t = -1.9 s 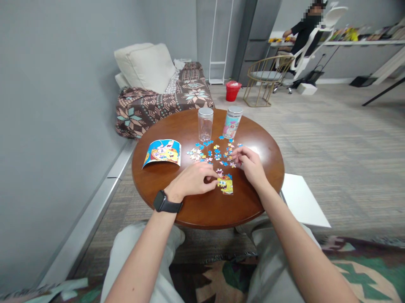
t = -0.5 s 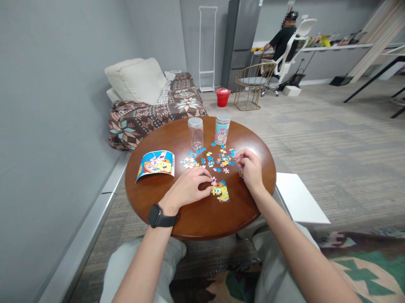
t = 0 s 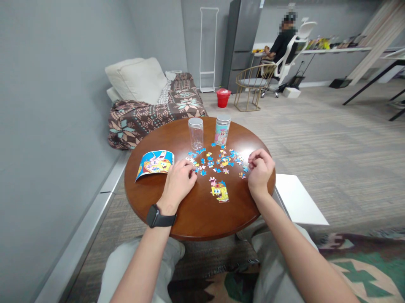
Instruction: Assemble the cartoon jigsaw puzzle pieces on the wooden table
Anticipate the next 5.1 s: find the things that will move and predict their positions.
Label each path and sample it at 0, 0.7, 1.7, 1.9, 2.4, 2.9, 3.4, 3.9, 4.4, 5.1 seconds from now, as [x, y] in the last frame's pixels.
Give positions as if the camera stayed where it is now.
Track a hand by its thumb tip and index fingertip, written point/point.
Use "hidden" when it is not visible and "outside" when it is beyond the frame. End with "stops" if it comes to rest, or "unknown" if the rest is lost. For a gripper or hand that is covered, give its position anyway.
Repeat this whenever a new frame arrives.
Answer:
left hand: [192, 172]/[196, 173] [193, 172]/[197, 173] [192, 171]/[194, 167] [185, 169]/[188, 167] [186, 171]/[189, 171] [186, 172]/[189, 171] [188, 171]/[189, 171] [188, 172]/[189, 171] [187, 172]/[189, 171] [183, 172]/[188, 170]
right hand: [251, 162]/[249, 162] [253, 161]/[255, 160] [248, 163]/[246, 158] [240, 164]/[240, 161] [240, 164]/[238, 161] [233, 152]/[230, 149] [233, 152]/[234, 153] [227, 155]/[223, 154] [226, 159]/[224, 156] [227, 160]/[227, 158]

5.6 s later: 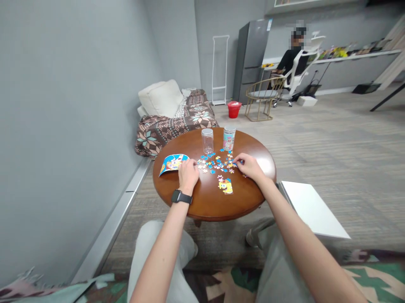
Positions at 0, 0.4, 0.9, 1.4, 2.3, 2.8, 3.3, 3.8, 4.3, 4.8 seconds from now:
loose jigsaw puzzle pieces: [216, 163] [216, 163] [216, 163] [216, 163] [221, 163] [215, 166] [220, 166] [221, 164] [224, 166] [224, 166]
left hand: [192, 168]/[197, 167] [190, 167]/[194, 166] [190, 167]/[189, 162] [197, 167]/[198, 161] [205, 170]/[209, 166] [206, 172]/[210, 167] [202, 168]/[204, 168] stops
right hand: [238, 164]/[233, 165] [242, 169]/[236, 170] [243, 169]/[236, 170] [242, 169]/[234, 169] [237, 166]/[234, 162] [218, 156]/[216, 152] [208, 161]/[204, 160] [240, 164]/[236, 159] [248, 171]/[244, 160] [255, 169]/[252, 162]

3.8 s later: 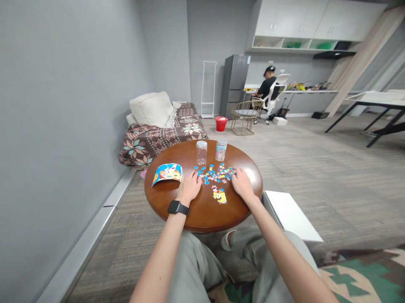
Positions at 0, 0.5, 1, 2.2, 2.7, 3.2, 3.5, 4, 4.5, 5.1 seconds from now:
right hand: [232, 174]/[228, 170] [239, 181]/[235, 171] [245, 179]/[242, 173] [244, 179]/[241, 176] stops

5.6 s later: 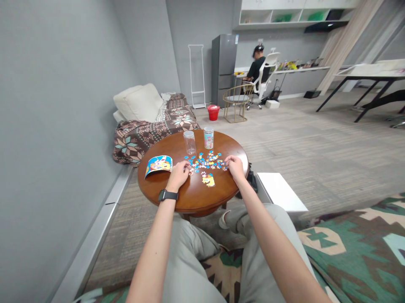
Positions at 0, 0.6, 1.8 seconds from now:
right hand: [229, 165]/[225, 163] [229, 165]/[225, 163] [212, 168]/[207, 165]

